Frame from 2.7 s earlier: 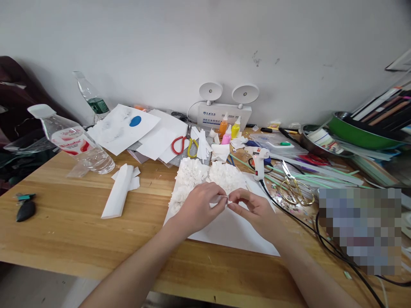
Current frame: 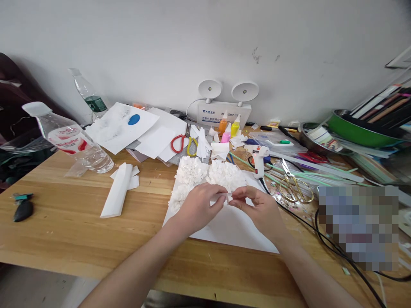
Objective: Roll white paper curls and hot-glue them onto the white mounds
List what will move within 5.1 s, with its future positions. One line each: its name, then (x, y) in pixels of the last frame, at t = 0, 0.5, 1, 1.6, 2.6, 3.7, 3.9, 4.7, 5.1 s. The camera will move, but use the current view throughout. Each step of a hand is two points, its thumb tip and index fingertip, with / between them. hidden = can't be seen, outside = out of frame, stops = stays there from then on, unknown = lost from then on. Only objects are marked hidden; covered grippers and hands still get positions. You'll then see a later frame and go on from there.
left hand: (224, 196)/(230, 197) (224, 197)/(233, 197) (224, 197)/(230, 197) (224, 197)/(232, 194) (228, 195)/(231, 196) (227, 195)/(233, 199) (228, 195)/(234, 198) (227, 196)/(232, 180) (226, 192)/(229, 195)

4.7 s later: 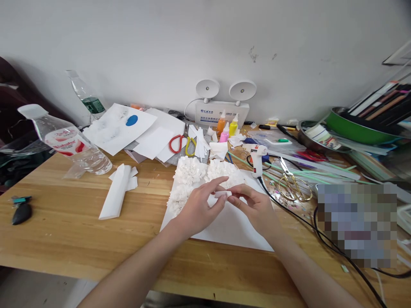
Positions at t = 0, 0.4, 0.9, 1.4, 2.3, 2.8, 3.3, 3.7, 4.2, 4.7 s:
left hand: (225, 196)/(230, 179) (224, 191)/(227, 195) (224, 193)/(227, 195) (225, 194)/(228, 195) (227, 196)/(232, 195) (225, 196)/(231, 183) (226, 195)/(235, 190) (230, 196)/(236, 194) (235, 201)/(236, 193) (228, 198)/(232, 192)
right hand: (229, 197)/(228, 194) (230, 200)/(230, 198) (231, 198)/(231, 194) (232, 200)/(232, 199) (230, 199)/(233, 195) (230, 197)/(232, 196) (234, 194)/(235, 195) (233, 196)/(235, 196) (233, 196)/(236, 195) (235, 199)/(233, 193)

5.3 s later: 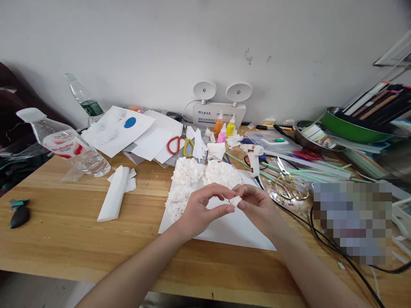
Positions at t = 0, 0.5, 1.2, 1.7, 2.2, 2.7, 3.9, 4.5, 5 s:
small white paper curl: (235, 201) (231, 197) (230, 199) (231, 200) (231, 200) (225, 190) (205, 174) stops
white hot glue gun: (254, 155) (254, 155) (254, 155) (254, 155) (254, 155) (254, 155) (265, 174) (248, 183) (248, 184)
left hand: (235, 209)/(236, 199) (232, 205)/(229, 196) (233, 207)/(228, 198) (234, 209)/(231, 202) (234, 208)/(233, 200) (224, 191)/(224, 193) (201, 173)/(204, 178) stops
right hand: (237, 203)/(238, 199) (234, 200)/(231, 194) (234, 202)/(230, 196) (232, 202)/(229, 194) (233, 202)/(234, 201) (256, 180)/(249, 183) (245, 184)/(244, 191) (234, 192)/(237, 210) (235, 195)/(239, 211)

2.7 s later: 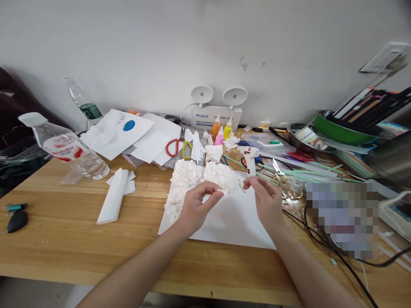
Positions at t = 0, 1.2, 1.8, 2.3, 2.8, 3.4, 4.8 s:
small white paper curl: (222, 191) (203, 175) stops
white hot glue gun: (250, 157) (259, 175) (243, 184) stops
left hand: (221, 192)/(221, 194) (200, 175)/(203, 179) stops
right hand: (252, 180)/(246, 184) (241, 184)/(240, 191) (231, 193)/(235, 210) (232, 196)/(236, 211) (233, 195)/(237, 211) (233, 194)/(239, 211) (232, 195)/(243, 212)

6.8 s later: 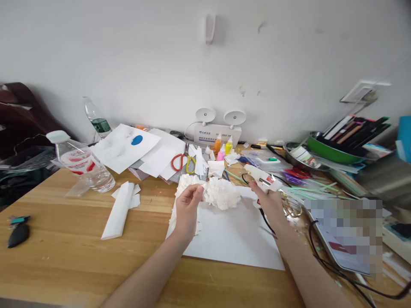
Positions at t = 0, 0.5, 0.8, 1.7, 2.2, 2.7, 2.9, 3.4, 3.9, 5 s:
white hot glue gun: (263, 180) (253, 174) (255, 175) (258, 178) stops
left hand: (201, 187)/(203, 189) (201, 188)/(203, 188) (196, 192)/(197, 190) (194, 215)/(193, 218) (193, 209)/(192, 217) (192, 210)/(191, 217) (190, 213)/(194, 215) (193, 215)/(191, 214) (190, 215)/(191, 212) (191, 218)/(195, 215)
right hand: (251, 182)/(251, 182) (246, 177)/(253, 177) (252, 188)/(259, 182) (270, 187)/(271, 180) (271, 186)/(270, 179) (270, 186)/(269, 180) (270, 186)/(269, 180) (269, 186)/(267, 181) (266, 188)/(265, 182) (266, 188)/(265, 182)

